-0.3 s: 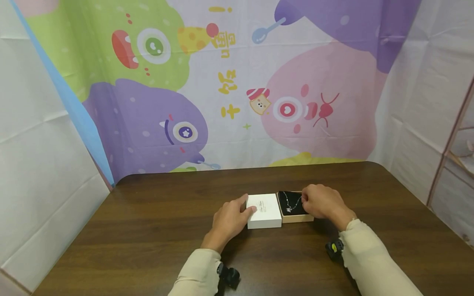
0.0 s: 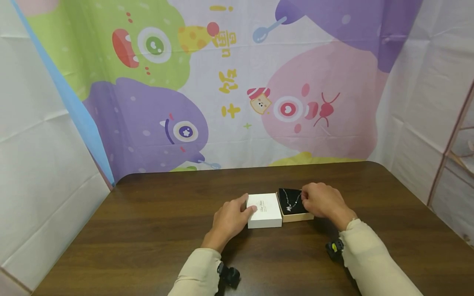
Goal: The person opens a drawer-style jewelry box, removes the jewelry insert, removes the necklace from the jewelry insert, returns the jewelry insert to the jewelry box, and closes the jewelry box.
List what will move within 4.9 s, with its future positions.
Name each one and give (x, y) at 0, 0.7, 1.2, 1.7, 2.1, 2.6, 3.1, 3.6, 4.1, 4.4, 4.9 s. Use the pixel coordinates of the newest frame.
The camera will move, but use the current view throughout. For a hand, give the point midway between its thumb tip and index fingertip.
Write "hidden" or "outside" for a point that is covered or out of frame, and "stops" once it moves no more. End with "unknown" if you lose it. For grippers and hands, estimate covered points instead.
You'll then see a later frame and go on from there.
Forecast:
black foam jewelry insert: (293, 201) (294, 198) (294, 198) (294, 195) (294, 193) (292, 189) (290, 187) (289, 184) (288, 183) stops
silver pendant necklace: (290, 205) (290, 199) (290, 198) (290, 194) (288, 192) (287, 191) (285, 188) (283, 186) stops
right hand: (300, 198) (299, 195) (298, 193) (299, 190) (298, 189) (297, 187) (295, 184) stops

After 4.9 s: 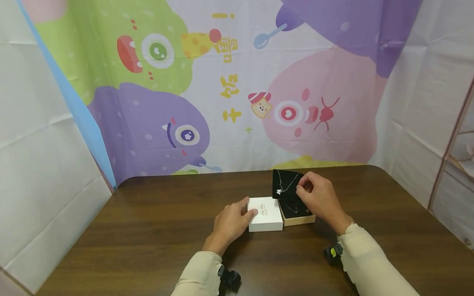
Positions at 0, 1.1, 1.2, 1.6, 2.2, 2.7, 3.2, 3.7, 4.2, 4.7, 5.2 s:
black foam jewelry insert: (287, 185) (286, 185) (286, 185) (285, 184) (284, 182) (282, 179) (282, 178) (280, 179) (278, 179) (274, 181) (270, 183)
silver pendant necklace: (281, 188) (280, 192) (280, 193) (279, 192) (277, 192) (275, 189) (274, 187) (272, 188) (272, 189) (268, 192) (265, 194)
right hand: (295, 185) (294, 185) (293, 185) (292, 184) (291, 184) (289, 184) (289, 183) (286, 183) (286, 180) (283, 178) (279, 179)

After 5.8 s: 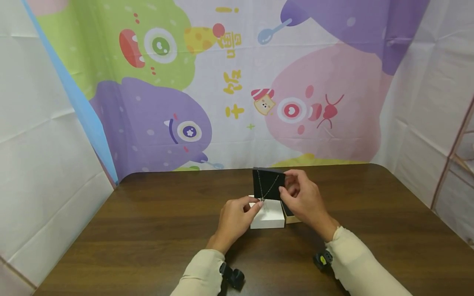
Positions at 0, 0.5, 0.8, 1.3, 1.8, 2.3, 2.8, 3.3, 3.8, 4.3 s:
black foam jewelry insert: (269, 183) (268, 184) (267, 184) (266, 185) (266, 186) (266, 186) (265, 188) (265, 188) (264, 191) (262, 195)

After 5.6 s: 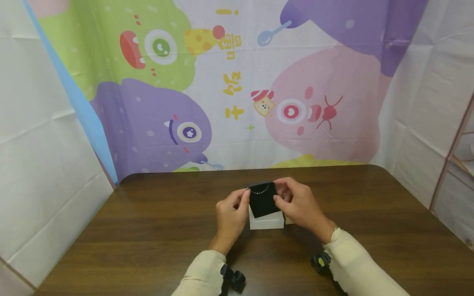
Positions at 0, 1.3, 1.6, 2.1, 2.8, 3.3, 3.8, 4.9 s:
black foam jewelry insert: (264, 200) (269, 211) (269, 212) (270, 213) (271, 214) (271, 217) (271, 221) (272, 227)
right hand: (271, 189) (273, 192) (273, 193) (274, 193) (273, 193) (271, 196) (269, 199) (269, 203)

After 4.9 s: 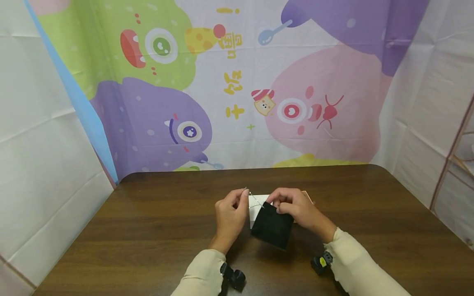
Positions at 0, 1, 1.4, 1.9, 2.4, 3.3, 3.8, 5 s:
silver pendant necklace: (256, 200) (255, 199) (255, 199) (254, 199) (253, 198) (252, 198) (251, 196) (243, 193)
left hand: (246, 190) (244, 189) (245, 188) (244, 188) (243, 188) (240, 187) (239, 186) (229, 180)

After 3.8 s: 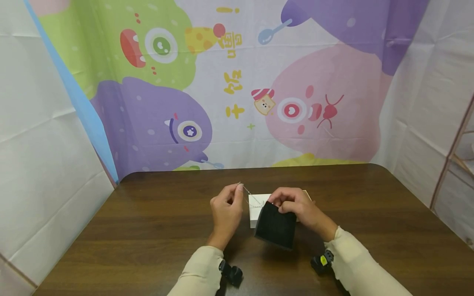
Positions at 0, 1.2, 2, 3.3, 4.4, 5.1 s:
silver pendant necklace: (251, 195) (243, 193) (250, 189) (234, 191) (222, 193) (221, 196)
left hand: (239, 186) (229, 179) (241, 174) (228, 165) (218, 166) (216, 171)

